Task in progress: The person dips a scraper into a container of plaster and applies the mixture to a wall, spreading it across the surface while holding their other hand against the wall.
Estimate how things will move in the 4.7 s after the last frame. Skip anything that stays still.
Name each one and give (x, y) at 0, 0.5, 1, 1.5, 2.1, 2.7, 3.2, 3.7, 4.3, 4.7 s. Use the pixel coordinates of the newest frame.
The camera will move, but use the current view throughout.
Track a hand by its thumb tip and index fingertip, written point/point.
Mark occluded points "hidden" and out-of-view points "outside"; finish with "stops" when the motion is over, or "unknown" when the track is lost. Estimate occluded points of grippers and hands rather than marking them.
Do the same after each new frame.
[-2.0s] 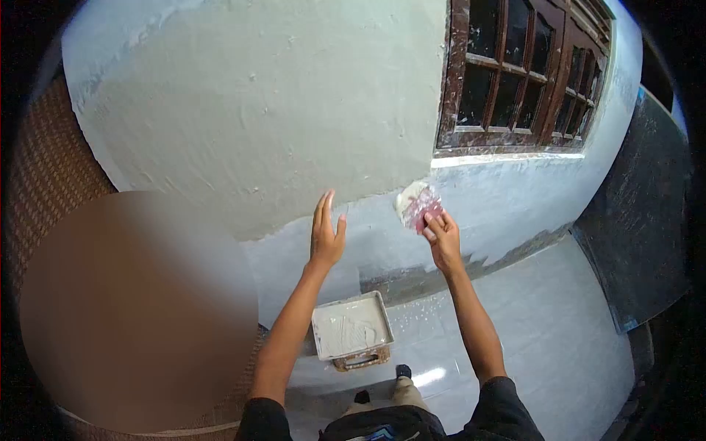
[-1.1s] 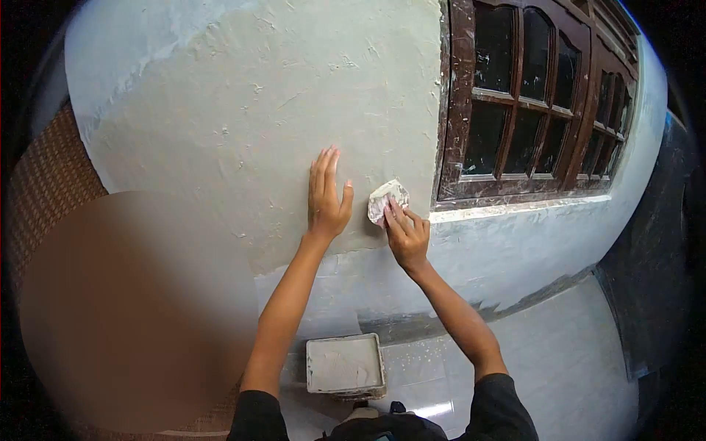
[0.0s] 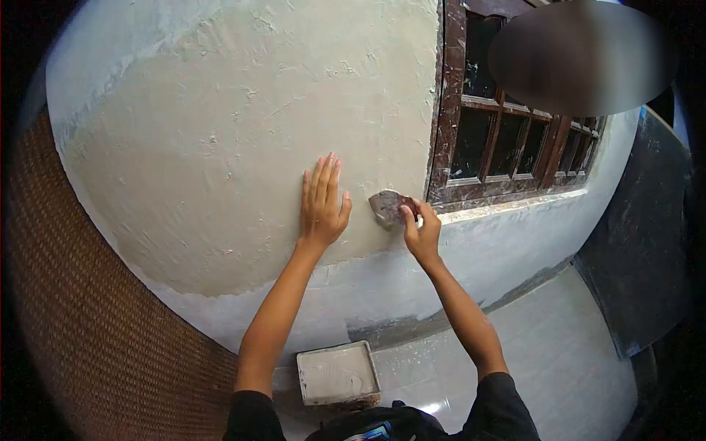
red plaster scraper: (392, 206) (404, 193) (418, 187) (440, 180) (418, 203) (391, 235) (402, 217) (387, 228) (409, 227) (392, 240)
right hand: (404, 209)/(408, 200) (419, 191)/(421, 184) (431, 184)/(435, 177) (453, 182)/(454, 177) (432, 202)/(435, 197) (404, 230)/(403, 224) (414, 214)/(412, 208) (403, 223)/(402, 215) (421, 225)/(425, 218) (404, 239)/(407, 232)

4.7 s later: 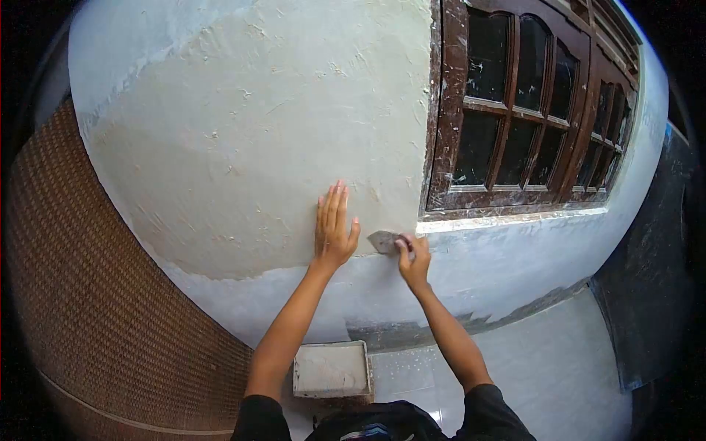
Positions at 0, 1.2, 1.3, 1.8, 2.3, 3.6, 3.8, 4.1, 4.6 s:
red plaster scraper: (387, 243) (389, 247) (411, 232) (427, 233) (435, 238) (344, 377) (344, 383) (343, 388) (347, 378)
left hand: (353, 220)/(343, 188) (350, 251)/(337, 223) (350, 256)/(336, 227) unknown
right hand: (399, 243)/(404, 236) (402, 246)/(402, 241) (424, 229)/(426, 224) (441, 231)/(444, 225) (440, 240)/(445, 236) (350, 380)/(348, 379) (349, 386)/(345, 384) (348, 389)/(344, 386) (352, 384)/(346, 378)

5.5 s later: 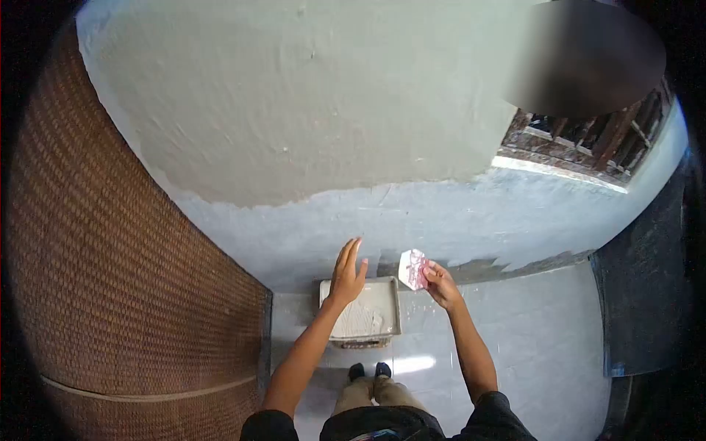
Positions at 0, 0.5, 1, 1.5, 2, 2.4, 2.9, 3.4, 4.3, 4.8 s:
red plaster scraper: (415, 269) (484, 172) (531, 99) hidden outside outside hidden hidden hidden hidden
left hand: (363, 260)/(357, 238) (442, 178)/(441, 143) (501, 106)/(501, 71) outside outside outside outside unknown
right hand: (425, 270)/(419, 261) (493, 188)/(489, 177) (544, 116)/(535, 106) unknown

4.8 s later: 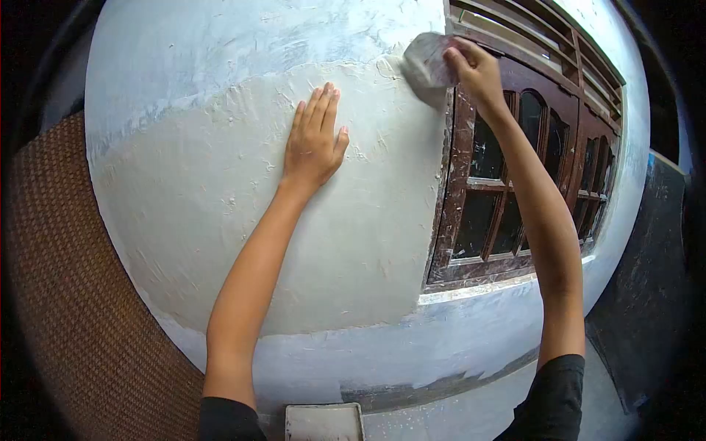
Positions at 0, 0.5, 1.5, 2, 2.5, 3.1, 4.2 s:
red plaster scraper: (430, 60) (457, 51) (466, 51) (436, 56) (436, 53) (422, 47) (423, 48)
right hand: (450, 51)/(452, 39) (462, 47)/(467, 38) (483, 48)/(490, 42) (457, 47)/(463, 39) (453, 45)/(456, 35) (439, 35)/(441, 25) (445, 39)/(445, 29)

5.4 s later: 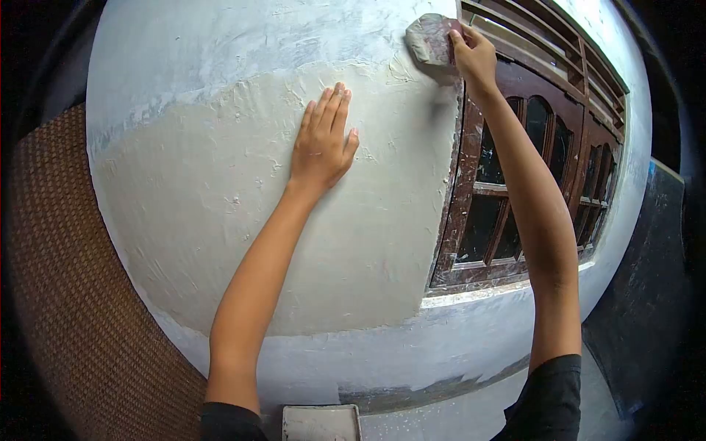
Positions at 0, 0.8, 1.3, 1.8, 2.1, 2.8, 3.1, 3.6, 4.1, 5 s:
red plaster scraper: (434, 40) (452, 48) (458, 53) (454, 56) (467, 55) (467, 55) (462, 59) (468, 60) (469, 60) (424, 63)
right hand: (449, 28)/(454, 20) (471, 43)/(477, 37) (474, 49)/(479, 44) (474, 50)/(479, 42) (478, 51)/(483, 44) (487, 52)/(491, 46) (480, 55)/(486, 49) (487, 54)/(491, 49) (488, 54)/(493, 47) (443, 51)/(445, 41)

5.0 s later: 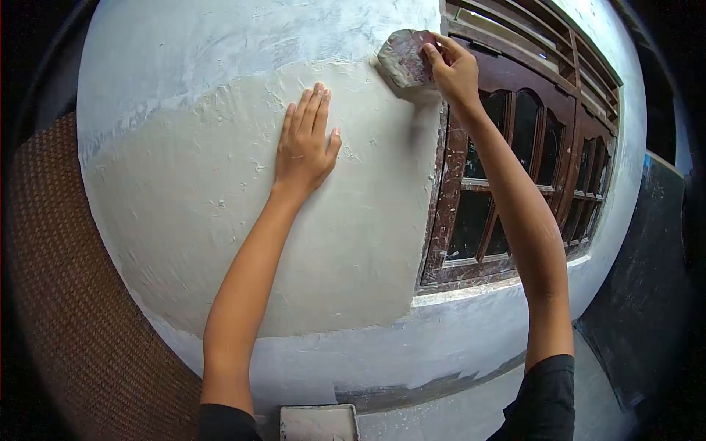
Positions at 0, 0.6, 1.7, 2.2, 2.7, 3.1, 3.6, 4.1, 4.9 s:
red plaster scraper: (407, 58) (411, 62) (450, 48) (455, 43) (461, 42) (457, 40) (464, 41) (448, 37) (455, 29)
right hand: (426, 45)/(428, 35) (431, 52)/(433, 41) (469, 41)/(472, 36) (473, 36)/(474, 28) (478, 36)/(479, 28) (478, 33)/(481, 25) (481, 35)/(485, 30) (468, 32)/(470, 26) (474, 26)/(479, 20)

